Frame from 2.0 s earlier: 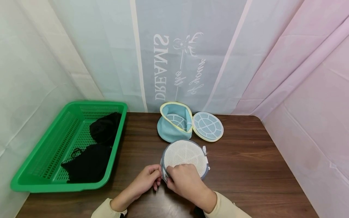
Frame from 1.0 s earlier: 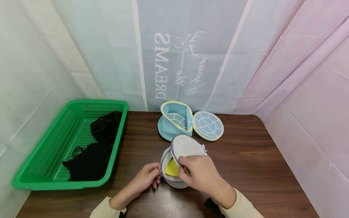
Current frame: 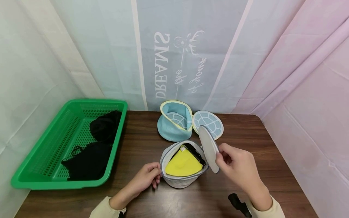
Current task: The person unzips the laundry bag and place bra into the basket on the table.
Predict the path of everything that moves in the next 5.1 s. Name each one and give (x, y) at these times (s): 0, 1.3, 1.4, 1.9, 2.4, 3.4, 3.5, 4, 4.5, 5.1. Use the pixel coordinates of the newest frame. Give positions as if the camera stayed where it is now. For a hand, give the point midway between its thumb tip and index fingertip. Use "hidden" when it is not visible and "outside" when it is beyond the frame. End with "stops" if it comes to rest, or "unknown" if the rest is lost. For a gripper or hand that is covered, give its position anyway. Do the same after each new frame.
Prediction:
left hand: (162, 177) (165, 177) (166, 177) (166, 177) (166, 177) (166, 176) (166, 176) (170, 174) (183, 172) (194, 170)
right hand: (223, 157) (247, 166) (247, 167) (245, 173) (244, 176) (242, 174) (239, 174) (213, 178) (207, 177) (206, 179)

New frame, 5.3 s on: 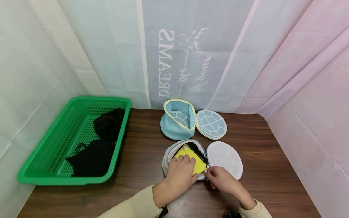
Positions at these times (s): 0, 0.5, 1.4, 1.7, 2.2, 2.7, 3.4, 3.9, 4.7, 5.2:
yellow bra with black straps: (189, 159) (189, 159) (187, 157) (186, 157) (186, 157) (191, 159) (195, 155) (185, 146) (147, 126) (114, 113)
left hand: (197, 171) (200, 171) (195, 167) (195, 164) (196, 164) (202, 166) (208, 163) (199, 156) (157, 131) (126, 116)

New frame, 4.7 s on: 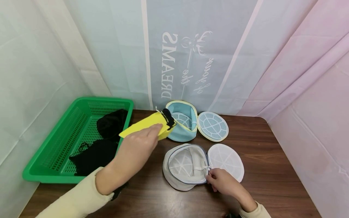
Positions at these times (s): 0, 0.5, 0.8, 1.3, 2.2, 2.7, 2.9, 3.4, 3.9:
yellow bra with black straps: (149, 126) (118, 114) (103, 107) (103, 105) (106, 116) (107, 119) (106, 118) (108, 118) hidden
left hand: (159, 132) (129, 117) (114, 108) (112, 108) (115, 126) (116, 129) stops

